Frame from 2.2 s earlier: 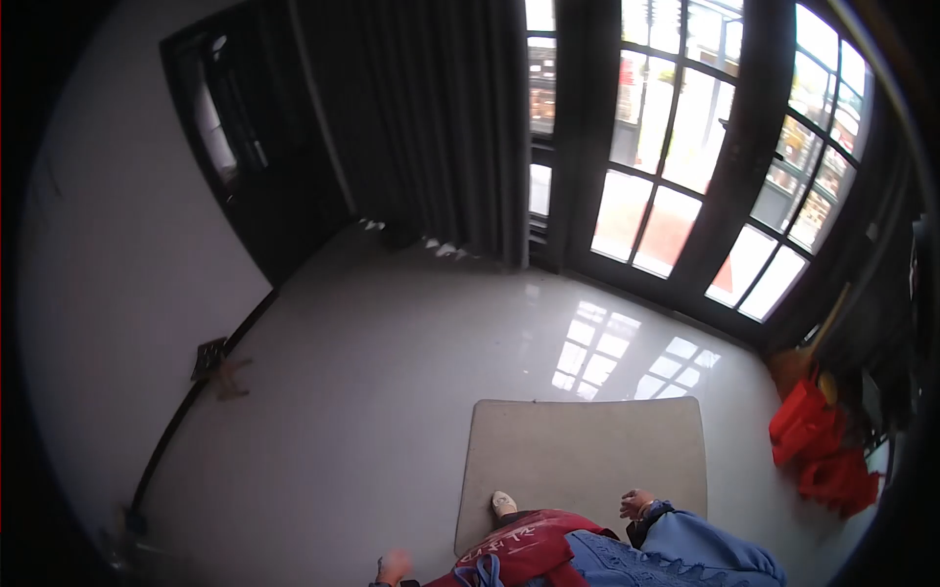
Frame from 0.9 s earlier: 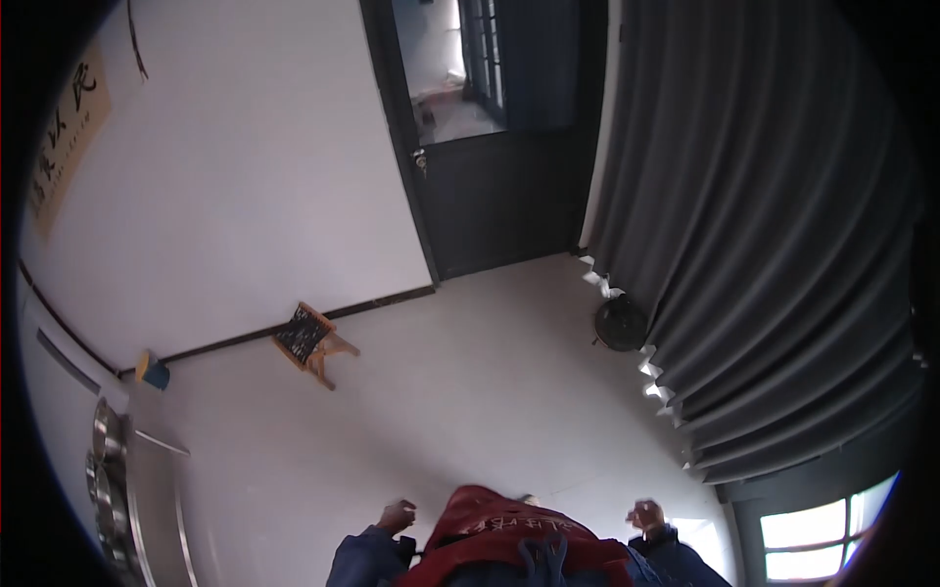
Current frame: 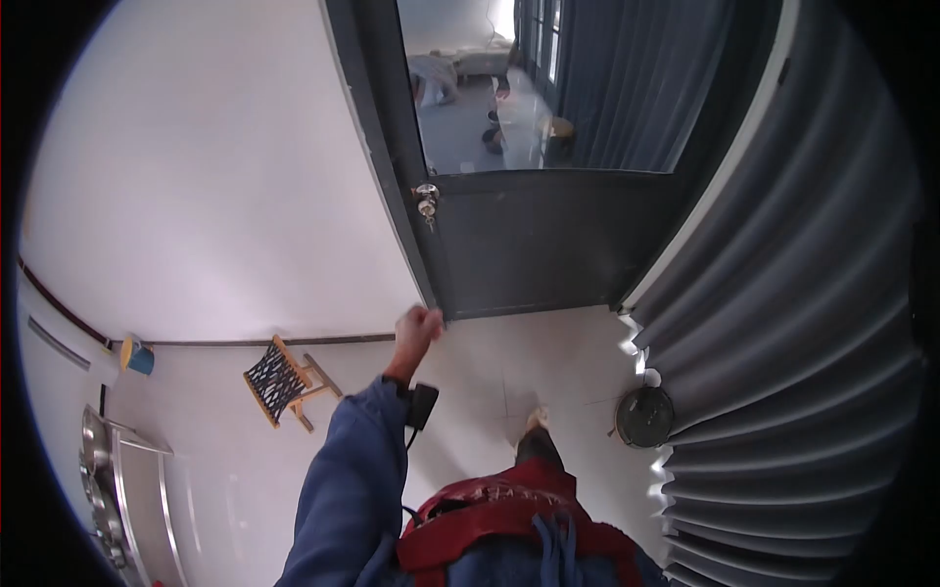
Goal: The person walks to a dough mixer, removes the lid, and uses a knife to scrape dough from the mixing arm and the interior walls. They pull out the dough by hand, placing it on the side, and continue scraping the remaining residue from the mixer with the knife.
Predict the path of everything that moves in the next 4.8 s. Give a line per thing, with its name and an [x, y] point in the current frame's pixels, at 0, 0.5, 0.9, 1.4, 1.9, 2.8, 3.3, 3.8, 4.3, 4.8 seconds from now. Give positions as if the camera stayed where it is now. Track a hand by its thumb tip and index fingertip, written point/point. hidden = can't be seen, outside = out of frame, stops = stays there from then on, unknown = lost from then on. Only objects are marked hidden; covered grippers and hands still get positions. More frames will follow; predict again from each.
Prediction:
dark door with glass pane: [540, 169] [540, 169] [531, 146] [525, 135] [528, 118] [506, 79] stops
left hand: [435, 313]/[432, 322] [422, 213]/[416, 216] [426, 208]/[430, 214] [434, 195]/[416, 197] [444, 163]/[422, 148] unknown
right hand: [609, 534]/[609, 529] [657, 356]/[649, 356] [617, 330]/[614, 327] [566, 227]/[559, 225] [548, 155]/[541, 165] unknown

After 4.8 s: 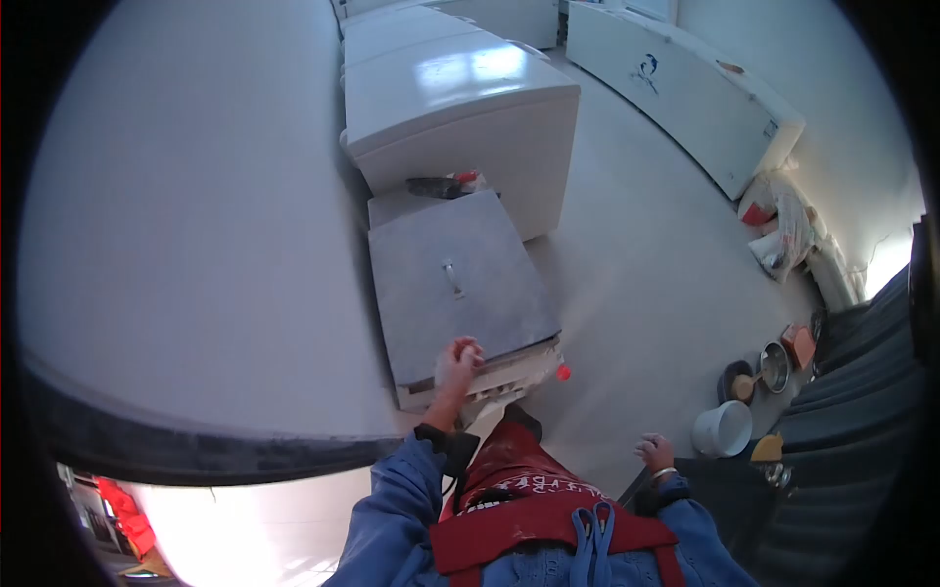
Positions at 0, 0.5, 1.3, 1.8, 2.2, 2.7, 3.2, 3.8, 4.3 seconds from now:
metal mixer lid with handle: [458, 285] [452, 257] [481, 189] [473, 85] [447, 88] [427, 91] stops
large dark knife: [438, 188] [438, 188] [438, 188] [438, 188] [438, 188] [438, 188] [438, 188] [433, 192] [476, 341]
left hand: [475, 350]/[477, 343] [457, 283]/[446, 284] [467, 218]/[456, 219] [523, 400]/[516, 397] [519, 324]/[513, 325] [522, 306]/[516, 306] [506, 283]/[501, 283] [500, 274]/[497, 277] [505, 329]/[504, 328]
right hand: [644, 443]/[641, 439] [599, 317]/[594, 315] [561, 189]/[542, 193] [534, 92]/[524, 92] [490, 83]/[479, 84] [471, 94]/[473, 103] [478, 199]/[486, 195] [467, 201]/[468, 193] [498, 237]/[495, 237]

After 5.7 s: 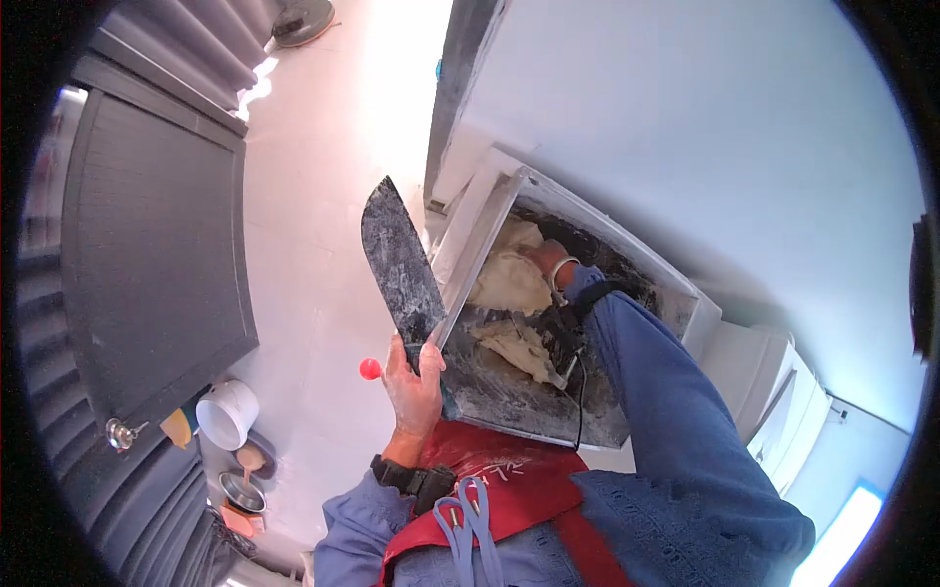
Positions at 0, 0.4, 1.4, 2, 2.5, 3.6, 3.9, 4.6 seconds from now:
left hand: [428, 344]/[426, 338] [434, 344]/[420, 333] [433, 345]/[398, 332] stops
right hand: [510, 254]/[528, 253] [511, 250]/[506, 236] [509, 322]/[507, 302] [666, 413]/[678, 411] [665, 412]/[664, 421] [661, 419]/[664, 424] stops

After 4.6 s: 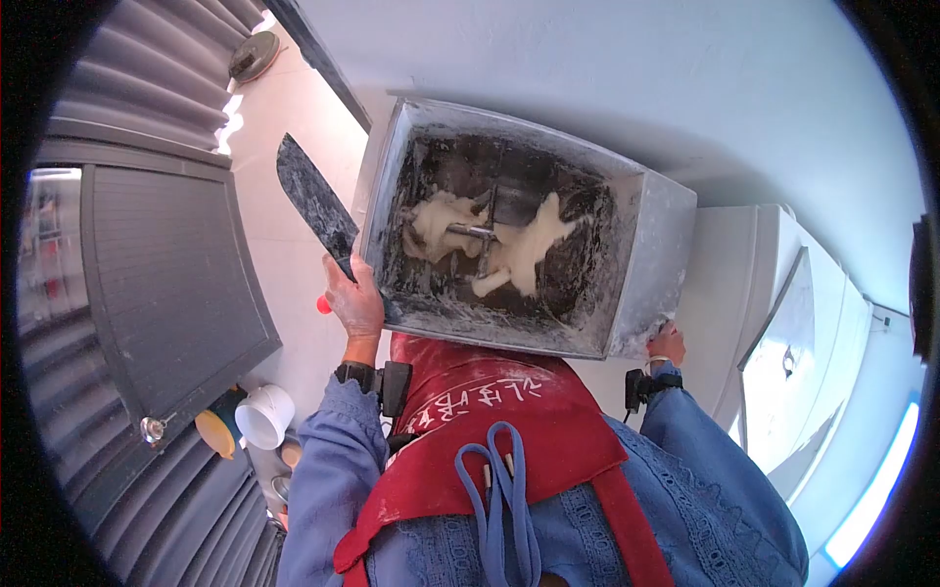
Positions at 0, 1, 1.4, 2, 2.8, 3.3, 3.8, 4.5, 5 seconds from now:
elongated lump of dough: [529, 247] [529, 247] [529, 247] [510, 256] [534, 63] [684, 167] [708, 239] [647, 251] [647, 251]
right hand: [663, 329]/[670, 329] [659, 321]/[664, 323] [599, 263]/[614, 244] [530, 257]/[527, 254] [621, 39]/[590, 44] [715, 211]/[732, 175] [691, 283]/[718, 252] [614, 262]/[616, 249] [551, 247]/[574, 227]

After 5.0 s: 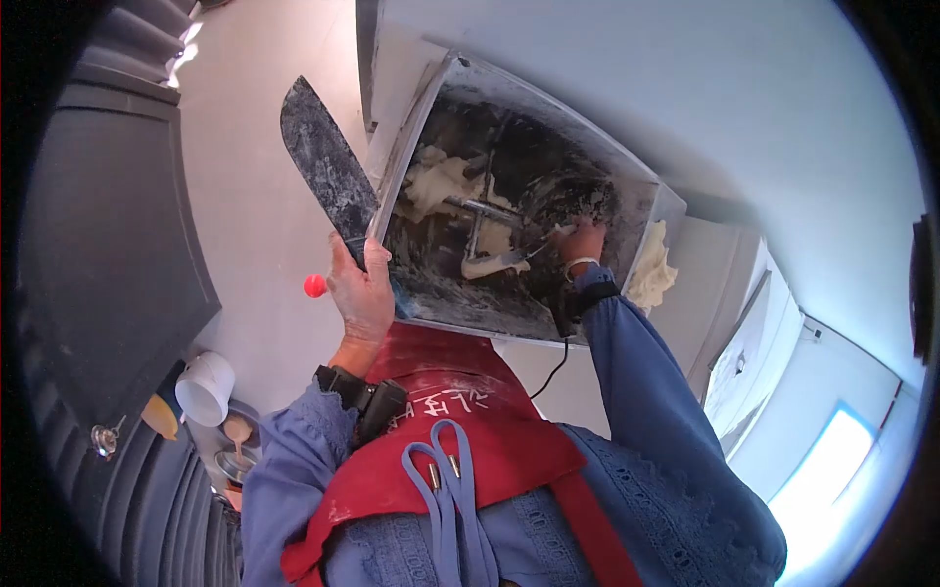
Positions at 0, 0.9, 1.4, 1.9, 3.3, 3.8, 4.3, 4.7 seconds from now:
right hand: [550, 234]/[574, 217] [642, 281]/[659, 265] [612, 230]/[604, 205] [585, 226]/[578, 218] [508, 259]/[500, 254] [481, 285]/[472, 282] [469, 266]/[467, 258] [480, 239]/[481, 239]

